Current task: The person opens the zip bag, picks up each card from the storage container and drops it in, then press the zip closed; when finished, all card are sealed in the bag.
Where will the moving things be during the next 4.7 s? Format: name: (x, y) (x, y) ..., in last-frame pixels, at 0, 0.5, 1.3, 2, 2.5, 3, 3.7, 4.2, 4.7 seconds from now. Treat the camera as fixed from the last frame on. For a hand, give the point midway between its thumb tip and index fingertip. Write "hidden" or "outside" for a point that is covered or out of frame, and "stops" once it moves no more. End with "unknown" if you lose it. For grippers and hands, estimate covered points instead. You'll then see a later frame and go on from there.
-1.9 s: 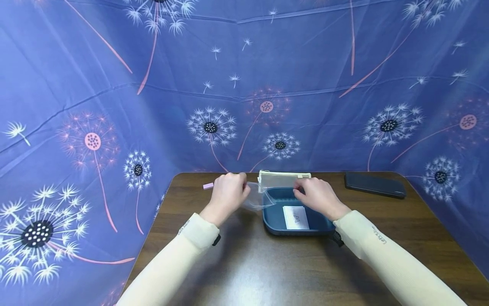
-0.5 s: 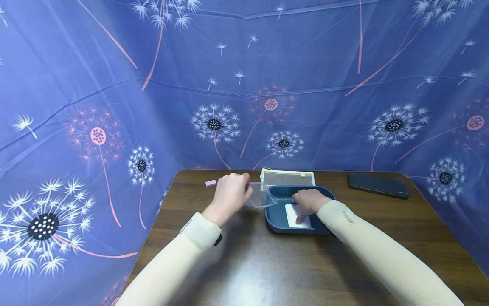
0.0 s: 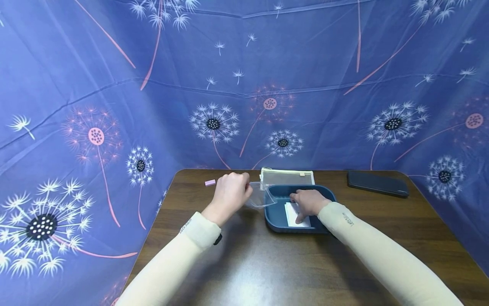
white paper card with writing: (296, 215) (298, 213) (300, 212) (300, 212) (303, 213) (304, 203) (291, 181) (277, 185) (270, 192)
right hand: (299, 213) (302, 208) (308, 206) (308, 206) (313, 205) (315, 195) (306, 177) (293, 181) (283, 191)

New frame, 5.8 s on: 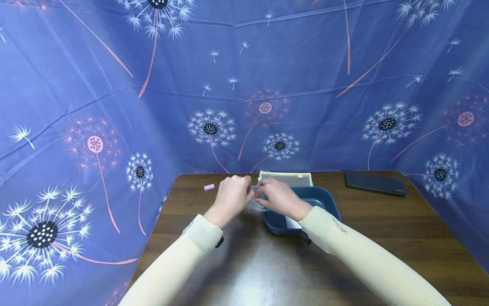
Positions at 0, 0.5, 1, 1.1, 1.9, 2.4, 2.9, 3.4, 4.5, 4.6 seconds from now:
white paper card with writing: (295, 224) (295, 224) (295, 224) (295, 224) (295, 224) (295, 224) (295, 224) (295, 215) (291, 208) (291, 207)
right hand: (260, 202) (258, 202) (262, 197) (264, 195) (291, 185) (300, 196) (306, 207) (306, 212) (307, 204) (306, 203)

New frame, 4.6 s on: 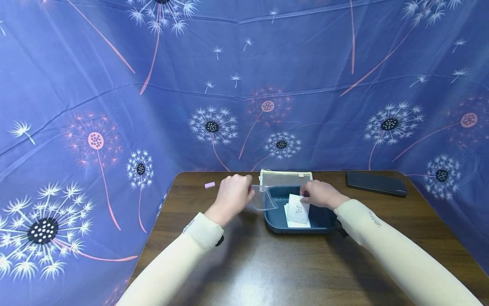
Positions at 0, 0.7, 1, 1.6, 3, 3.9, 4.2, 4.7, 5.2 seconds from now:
white paper card with writing: (299, 207) (294, 191) (291, 175) (277, 180) (262, 195) hidden hidden hidden hidden
right hand: (308, 202) (303, 188) (301, 173) (287, 177) (266, 199) (258, 200) (257, 199) (261, 194) (271, 185)

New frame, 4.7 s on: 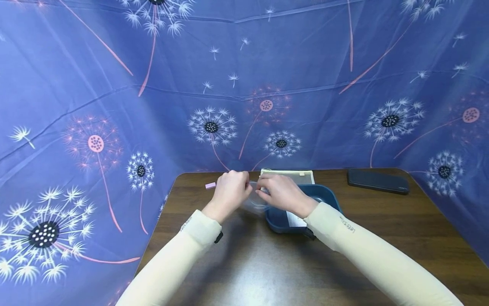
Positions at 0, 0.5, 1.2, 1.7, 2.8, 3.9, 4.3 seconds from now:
white paper card with writing: (296, 221) (296, 221) (296, 221) (296, 221) (297, 214) stops
right hand: (261, 193) (271, 185) (290, 184) (300, 194) (304, 212) (309, 202) (310, 203)

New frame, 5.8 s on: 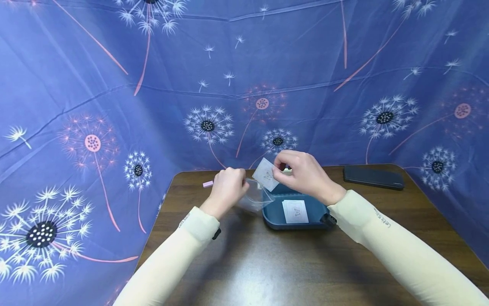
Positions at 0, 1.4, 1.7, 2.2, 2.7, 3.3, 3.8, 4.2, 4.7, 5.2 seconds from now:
white paper card with writing: (267, 174) (253, 195) hidden hidden hidden hidden hidden hidden hidden hidden
right hand: (282, 171) (259, 196) (257, 197) (255, 196) (260, 188) (282, 178) (294, 191) (297, 204) (299, 210) (299, 210)

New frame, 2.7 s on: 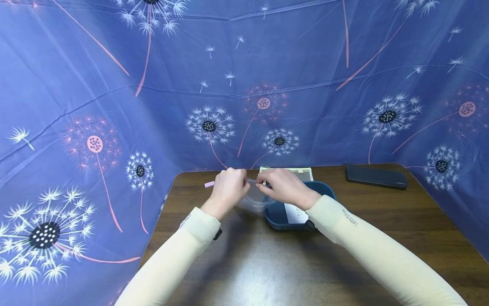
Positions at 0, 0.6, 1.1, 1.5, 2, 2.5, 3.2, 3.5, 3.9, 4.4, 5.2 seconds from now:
white paper card with writing: (296, 215) (296, 215) (296, 215) (296, 215) (294, 211) (295, 210) (296, 209) (296, 209) (294, 209) (288, 208) (276, 182)
right hand: (262, 188) (284, 178) (296, 191) (299, 204) (301, 210) (301, 210) (300, 209) (301, 206) (304, 203) (304, 200) (300, 178)

